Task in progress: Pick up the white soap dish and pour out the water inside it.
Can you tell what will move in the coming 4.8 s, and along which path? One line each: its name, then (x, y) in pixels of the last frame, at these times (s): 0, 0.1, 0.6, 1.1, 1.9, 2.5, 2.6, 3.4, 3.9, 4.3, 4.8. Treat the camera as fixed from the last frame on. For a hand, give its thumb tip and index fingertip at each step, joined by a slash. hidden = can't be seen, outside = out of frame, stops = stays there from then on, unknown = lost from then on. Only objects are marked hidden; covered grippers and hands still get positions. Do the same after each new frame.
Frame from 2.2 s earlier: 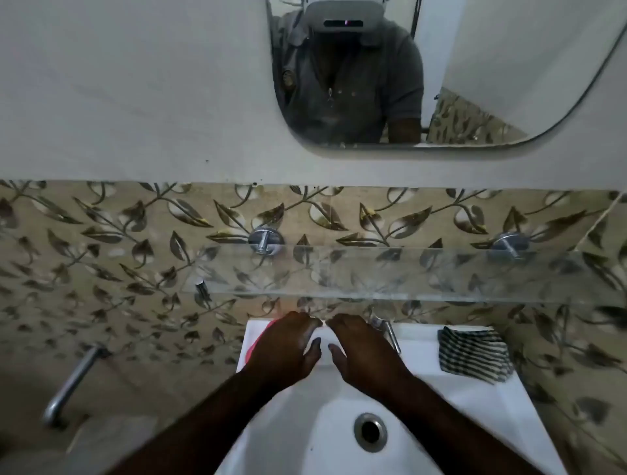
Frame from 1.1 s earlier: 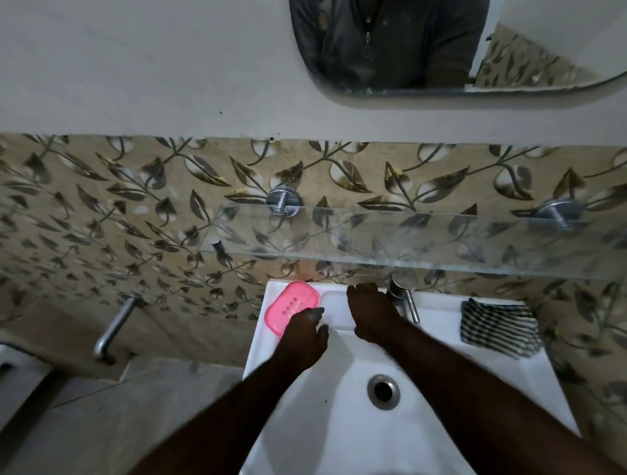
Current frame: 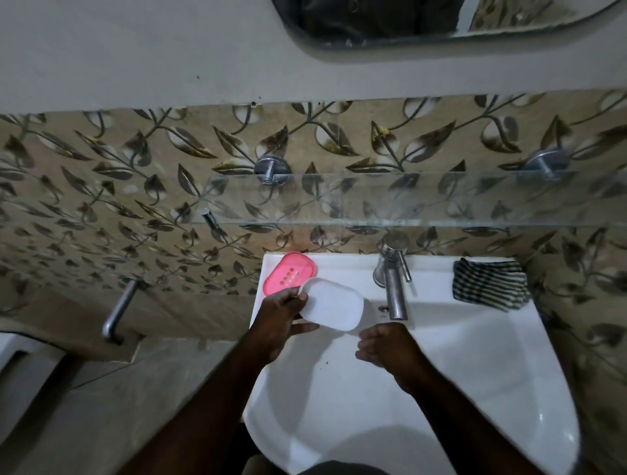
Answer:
white soap dish: (331, 305) (334, 312) (325, 321) (342, 322) (343, 333) (320, 336) (319, 326) (299, 320) (319, 302) (323, 305) (317, 329)
left hand: (306, 295)/(313, 295) (313, 300)/(318, 298) (305, 310)/(310, 305) (327, 319)/(332, 303) (353, 331)/(337, 318) (326, 332)/(311, 323) (320, 322)/(315, 318) (297, 306)/(301, 310) (326, 288)/(324, 294) (308, 285)/(320, 286) (319, 321)/(316, 322)
right hand: (372, 343)/(363, 340) (361, 345)/(354, 341) (362, 350)/(365, 355) (356, 352)/(351, 347) (349, 328)/(339, 326) (365, 378)/(355, 358) (372, 360)/(372, 352) (359, 349)/(356, 342) (359, 321)/(350, 319) (368, 350)/(366, 345) (378, 359)/(375, 356)

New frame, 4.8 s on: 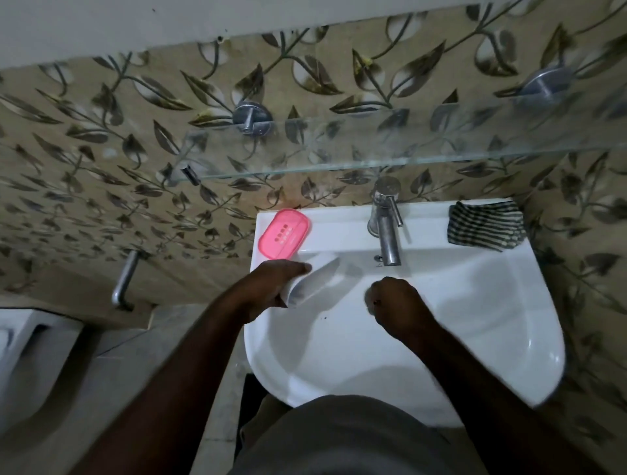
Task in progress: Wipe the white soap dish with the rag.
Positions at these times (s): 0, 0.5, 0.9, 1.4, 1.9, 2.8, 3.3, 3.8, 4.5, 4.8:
white soap dish: (311, 278) (341, 249) (351, 237) (354, 241) (337, 246) (284, 245) (294, 251) (287, 242) (297, 218) (308, 215)
checkered rag: (486, 225) (486, 225) (487, 218) (479, 227) (406, 286) (287, 260) (297, 258) (290, 253) (293, 230) (284, 253)
left hand: (313, 271)/(311, 273) (325, 245)/(342, 246) (337, 236)/(354, 233) (341, 242)/(354, 231) (321, 218)/(350, 222) (294, 205)/(318, 221) (308, 212)/(334, 225) (301, 204)/(327, 219) (305, 190)/(323, 206) (309, 192)/(330, 200)
right hand: (373, 304)/(370, 301) (426, 262)/(429, 257) (449, 237)/(462, 226) (476, 239)/(477, 234) (409, 265)/(397, 257) (291, 229)/(286, 237) (308, 227)/(299, 237) (304, 226)/(292, 235) (305, 202)/(290, 209) (294, 221)/(284, 237)

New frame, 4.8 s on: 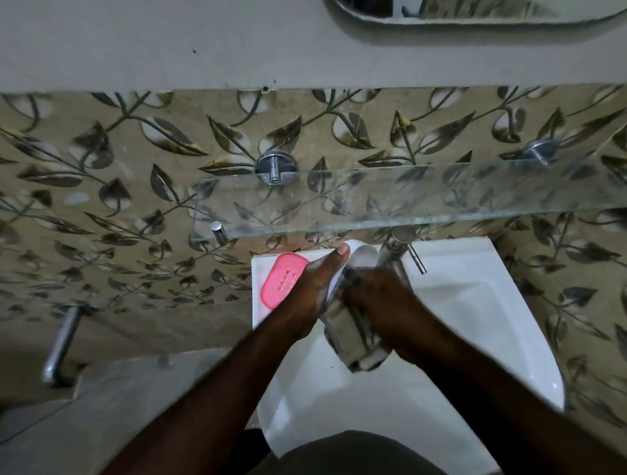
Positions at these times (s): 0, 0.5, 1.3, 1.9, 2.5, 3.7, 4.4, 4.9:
white soap dish: (346, 271) (347, 278) (329, 273) (334, 270) (315, 287) (325, 285) (340, 284) (339, 265)
checkered rag: (353, 326) (367, 306) (340, 304) (322, 316) (373, 316) (324, 341) (342, 360) (335, 336)
left hand: (348, 247)/(367, 255) (355, 255)/(372, 265) (334, 242)/(351, 256) (327, 243)/(343, 244) (295, 261)/(315, 259) (308, 257)/(329, 258) (328, 250)/(344, 264) (326, 237)/(344, 248)
right hand: (339, 282)/(332, 301) (362, 265)/(349, 274) (337, 263)/(331, 274) (323, 325)/(316, 329) (376, 286)/(357, 281) (319, 325)/(313, 327) (327, 319)/(329, 327) (335, 303)/(329, 314)

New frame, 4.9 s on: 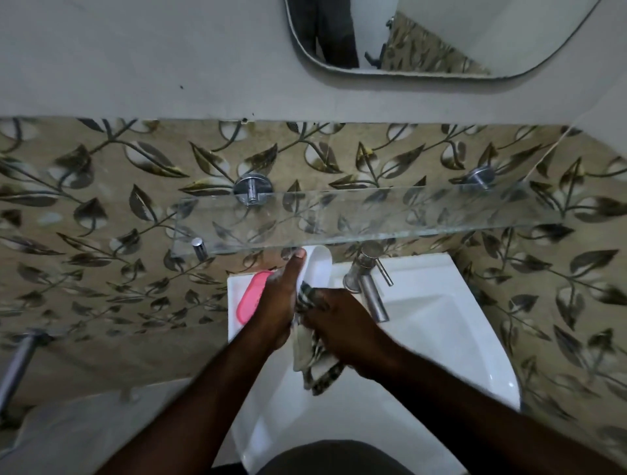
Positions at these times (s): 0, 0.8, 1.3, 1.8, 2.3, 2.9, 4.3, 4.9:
white soap dish: (313, 279) (327, 285) (316, 287) (322, 304) (344, 317) (348, 298) (359, 292) (342, 274)
checkered rag: (311, 345) (327, 357) (319, 357) (349, 361) (366, 385) (356, 329) (365, 361) (374, 327)
left hand: (301, 253)/(318, 263) (315, 254)/(324, 274) (314, 251)/(320, 262) (324, 278)/(324, 278) (356, 312)/(365, 309) (372, 283)/(337, 261) (351, 273)/(369, 267) (338, 259)/(342, 252)
right hand: (310, 313)/(305, 324) (325, 326)/(325, 337) (321, 342)/(302, 335) (329, 317)/(327, 320) (350, 358)/(343, 355) (371, 342)/(341, 313) (366, 339)/(353, 334) (363, 326)/(365, 323)

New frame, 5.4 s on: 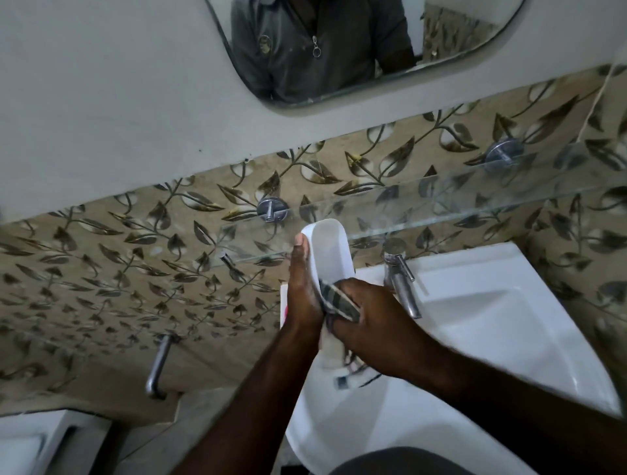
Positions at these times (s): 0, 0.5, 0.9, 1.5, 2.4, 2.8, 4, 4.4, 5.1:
white soap dish: (329, 261) (326, 274) (325, 273) (325, 262) (340, 239) (358, 242) (346, 226) (364, 262) (365, 234)
checkered rag: (338, 333) (380, 283) (403, 277) (323, 269) (351, 265) (364, 251) (349, 279) (359, 257) (380, 296)
left hand: (303, 237)/(331, 237) (297, 241)/(339, 247) (296, 245)/(339, 245) (301, 233)/(348, 239) (319, 214)/(368, 220) (348, 196)/(368, 214) (317, 193)/(360, 197) (343, 211)/(383, 227) (350, 201)/(382, 225)
right hand: (336, 316)/(328, 309) (371, 280)/(354, 255) (391, 259)/(388, 246) (345, 287)/(328, 276) (337, 240)/(326, 234) (379, 260)/(354, 249) (345, 269)/(341, 276) (365, 246)/(355, 246) (363, 253)/(351, 257)

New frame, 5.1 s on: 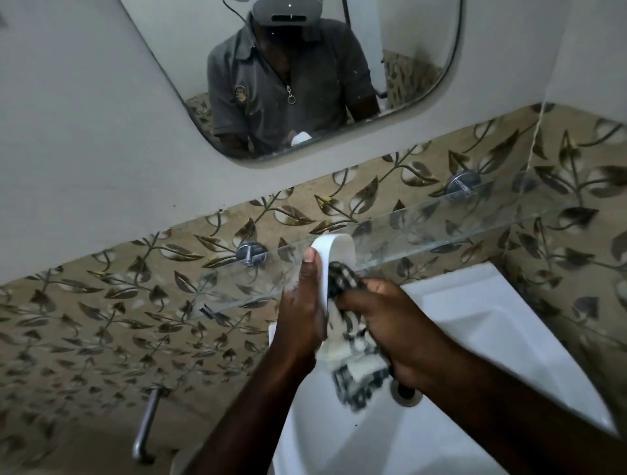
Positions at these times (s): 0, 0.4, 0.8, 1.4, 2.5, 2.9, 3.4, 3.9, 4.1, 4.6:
white soap dish: (333, 279) (345, 283) (333, 282) (304, 280) (324, 299) (331, 306) (330, 298) (325, 298) (324, 298) hidden
checkered rag: (352, 341) (357, 339) (377, 345) (381, 318) (313, 298) (328, 289) (335, 277) (312, 297) (333, 281) (301, 287)
left hand: (313, 251)/(350, 267) (326, 256)/(345, 249) (320, 247)/(339, 254) (292, 253)/(329, 241) (334, 315)/(334, 273) (344, 308)/(355, 283) (342, 306)/(354, 278) (333, 295)/(335, 268) (338, 305)/(334, 269) (322, 301)/(324, 272)
right hand: (333, 298)/(320, 304) (342, 314)/(340, 315) (336, 308)/(326, 289) (360, 300)/(356, 284) (339, 311)/(299, 287) (359, 296)/(317, 267) (357, 294)/(320, 251) (334, 319)/(292, 283) (353, 294)/(315, 253) (320, 315)/(279, 286)

